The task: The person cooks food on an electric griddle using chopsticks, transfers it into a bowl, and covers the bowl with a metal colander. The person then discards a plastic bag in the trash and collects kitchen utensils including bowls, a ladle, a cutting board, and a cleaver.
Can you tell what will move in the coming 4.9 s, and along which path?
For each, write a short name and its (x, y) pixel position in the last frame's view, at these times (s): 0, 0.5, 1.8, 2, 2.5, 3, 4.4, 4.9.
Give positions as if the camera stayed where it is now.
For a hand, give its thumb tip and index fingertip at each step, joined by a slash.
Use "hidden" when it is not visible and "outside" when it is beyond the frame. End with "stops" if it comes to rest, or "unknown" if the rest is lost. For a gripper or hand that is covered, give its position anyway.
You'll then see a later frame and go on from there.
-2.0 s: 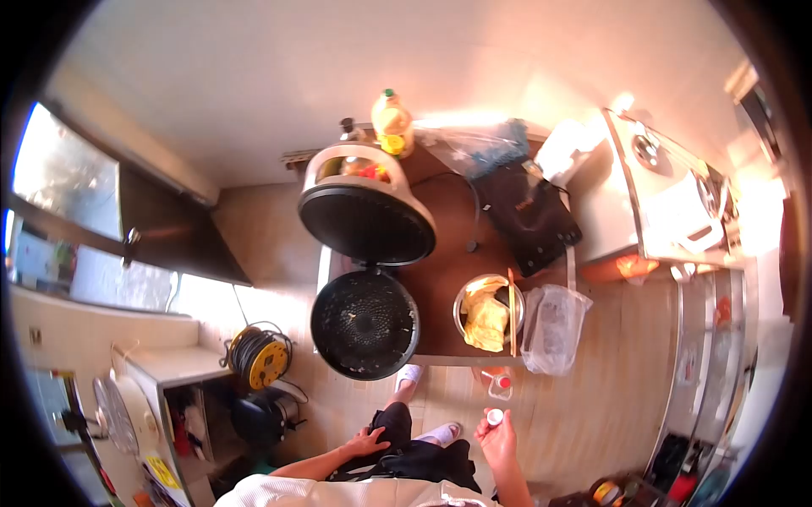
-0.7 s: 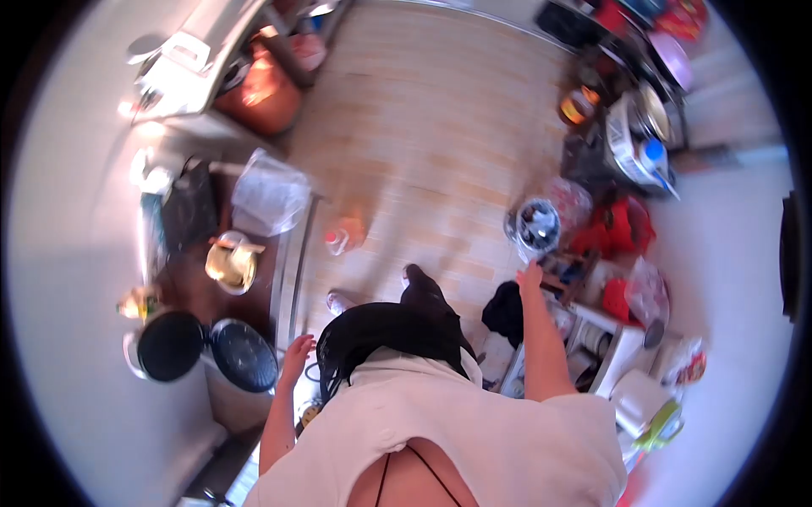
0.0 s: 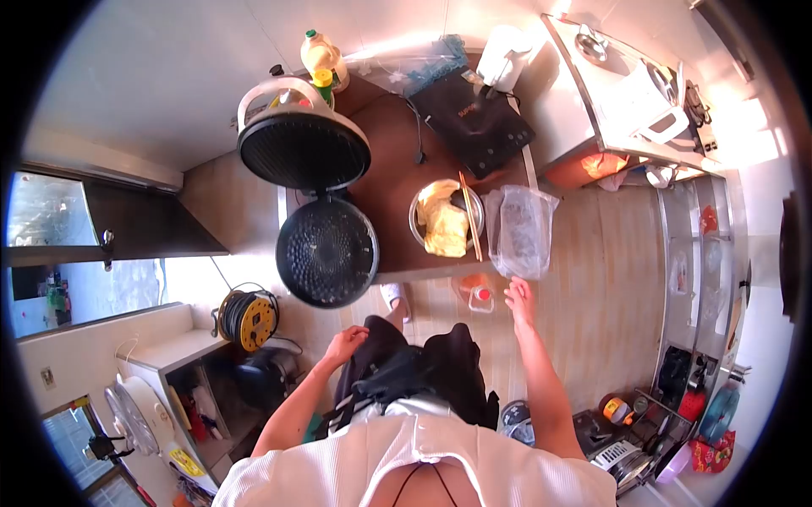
black induction cooktop power cord: hidden (512, 96) (512, 96) (508, 94) (520, 118) (541, 123) (535, 81) (489, 78)
left hand: (363, 336)/(366, 331) (380, 285)/(384, 283) (489, 195)/(494, 191) (470, 210)/(475, 206) (436, 229)/(441, 229) (436, 231)/(442, 228) (516, 89)/(518, 105) (454, 49)/(460, 54)
right hand: (512, 284)/(513, 278) (503, 166)/(501, 175) (526, 117)/(528, 116) (516, 100)/(518, 88) (528, 121)/(530, 119) (550, 128)/(556, 131) (567, 96)/(559, 105) (508, 105)/(506, 114)

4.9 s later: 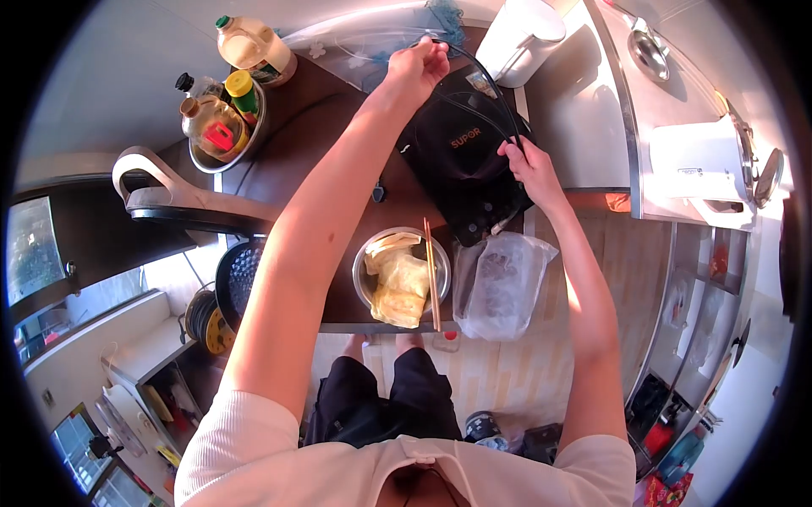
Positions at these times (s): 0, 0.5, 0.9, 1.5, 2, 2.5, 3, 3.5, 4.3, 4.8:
black induction cooktop power cord: (488, 79) (455, 107) (472, 133) stops
black griddle power cord with plug: (317, 103) (317, 103) (317, 103) (337, 106) (348, 178) (344, 169) stops
left hand: (425, 35)/(436, 42) (367, 259)/(366, 243) (317, 326)/(316, 309) (70, 214)/(68, 193) (91, 225)/(86, 195) (232, 358)/(227, 353) (335, 376)/(339, 369) (331, 430)/(341, 414) (491, 429)/(492, 425) (614, 450)/(612, 446)
right hand: (508, 146)/(503, 154) (453, 144)/(469, 126) (437, 157)/(462, 118) (348, 191)/(356, 186) (333, 282)/(338, 282) (351, 187)/(357, 190) (436, 243)/(436, 237) (438, 477)/(433, 474) outside outside

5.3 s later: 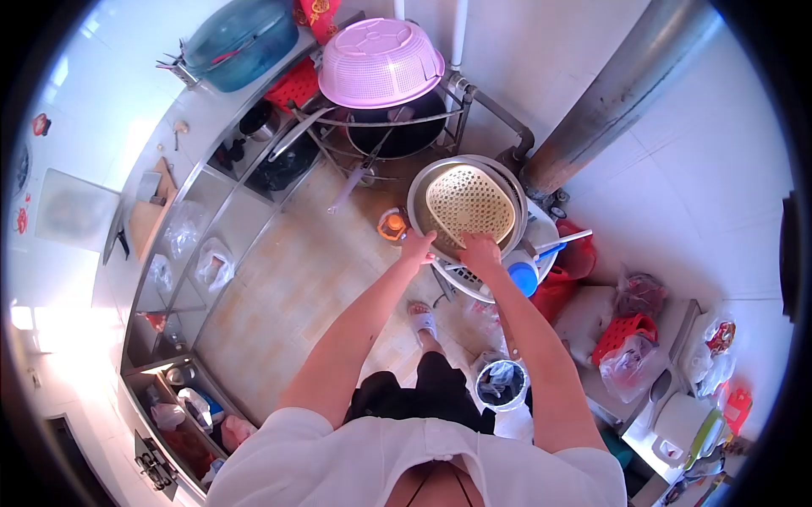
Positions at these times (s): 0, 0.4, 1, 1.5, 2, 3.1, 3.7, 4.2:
metal colander: (466, 207) (399, 224) (336, 468) outside outside outside outside outside
cream perforated plastic basket: (471, 205) (523, 155) (391, 384) hidden hidden hidden hidden hidden
left hand: (434, 236)/(422, 231) (357, 269)/(352, 260) (363, 505)/(359, 500) outside outside outside outside outside
right hand: (464, 248)/(466, 237) (519, 207)/(522, 208) (347, 424)/(312, 420) outside outside outside outside outside

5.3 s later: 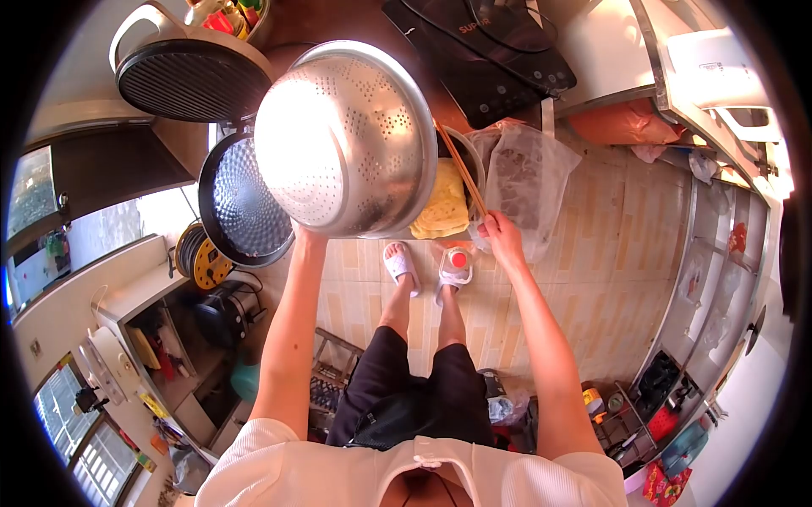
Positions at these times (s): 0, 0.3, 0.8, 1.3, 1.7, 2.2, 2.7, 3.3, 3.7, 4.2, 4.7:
metal colander: (345, 141) (343, 141) (425, 156) (423, 190) (426, 188) (431, 181) (427, 181) (428, 180) (428, 180) (412, 167) (414, 167)
pair of wooden chopsticks: (462, 171) (460, 170) hidden hidden hidden hidden hidden hidden hidden hidden (465, 222)
left hand: (291, 185)/(310, 165) (295, 184)/(314, 165) (343, 159)/(350, 153) (345, 184)/(352, 181) (353, 185)/(356, 179) (365, 207)/(368, 204) (350, 186)/(352, 184) (348, 144)/(354, 145) (369, 185)/(360, 170) (353, 164)/(346, 146) (394, 210)/(379, 175)
right hand: (488, 217)/(484, 214) (488, 210)/(482, 212) (517, 164)/(512, 152) (498, 200)/(498, 187) (497, 197)/(498, 184) (502, 187)/(493, 188) (501, 184)/(488, 187) (498, 182)/(482, 183) (497, 181)/(482, 182) (478, 177)/(463, 179) (537, 227)/(549, 225)

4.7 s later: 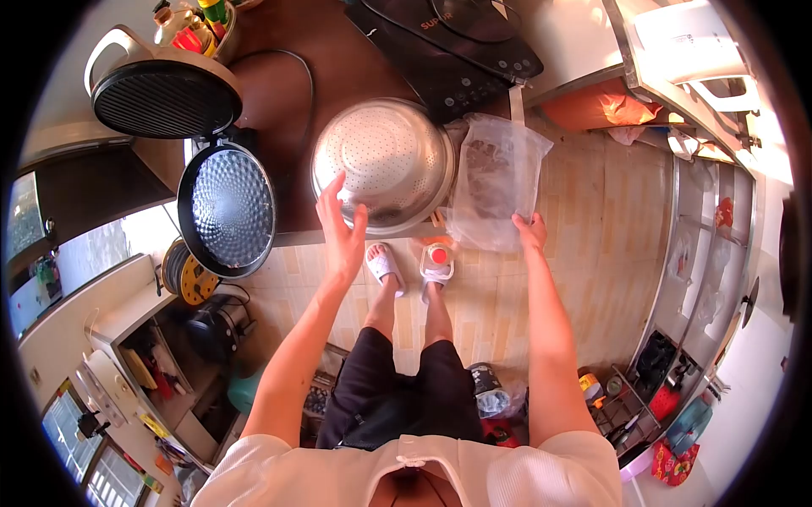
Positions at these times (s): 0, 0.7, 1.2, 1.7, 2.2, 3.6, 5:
clear plastic bag: (499, 181) (502, 190) (511, 199) (534, 307) (478, 435) (486, 402) (486, 402)
left hand: (362, 210)/(343, 177) (478, 225)/(466, 217) (480, 210)/(471, 202) (506, 358)/(508, 355) (482, 437)/(491, 439) (477, 413)/(485, 409) (380, 465)/(386, 453)
right hand: (514, 216)/(527, 214) (511, 234)/(515, 232) (508, 244)/(504, 238) (542, 354)/(549, 348) (505, 447)/(513, 438) (485, 412)/(489, 412) (249, 403)/(251, 398)

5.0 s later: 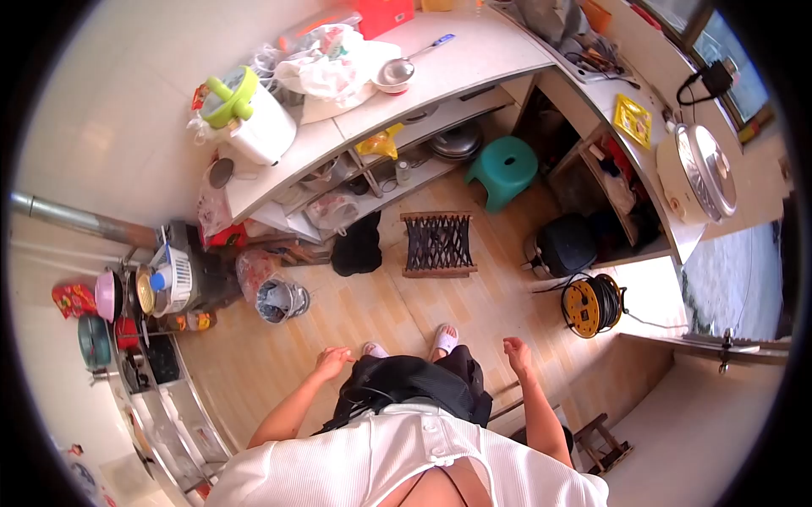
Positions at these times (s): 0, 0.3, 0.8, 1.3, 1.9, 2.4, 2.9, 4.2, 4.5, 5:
small white bowl: (392, 80) (392, 80) (392, 80) (392, 74) (404, 122) (260, 415) (226, 492) (141, 412) (133, 397) (117, 381)
steel ladle with blue handle tip: (414, 58) (414, 58) (414, 58) (414, 58) (442, 53) (254, 312) (175, 411) (129, 351) (123, 321) (136, 314)
left hand: (349, 353)/(351, 358) (328, 387)/(333, 386) (322, 250)/(323, 252) (395, 80)/(384, 86) (407, 131)/(392, 132) (280, 452)/(249, 440) outside/(239, 497) (139, 420)/(145, 416) (130, 402)/(136, 400) (114, 385)/(120, 383)
right hand: (506, 344)/(505, 341) (447, 279)/(448, 276) (426, 162)/(439, 172) (445, 45)/(433, 36) (504, 68)/(515, 90) (337, 298)/(360, 318) (209, 408)/(230, 411) (135, 357)/(137, 358) (127, 327)/(127, 330) (138, 318)/(141, 320)

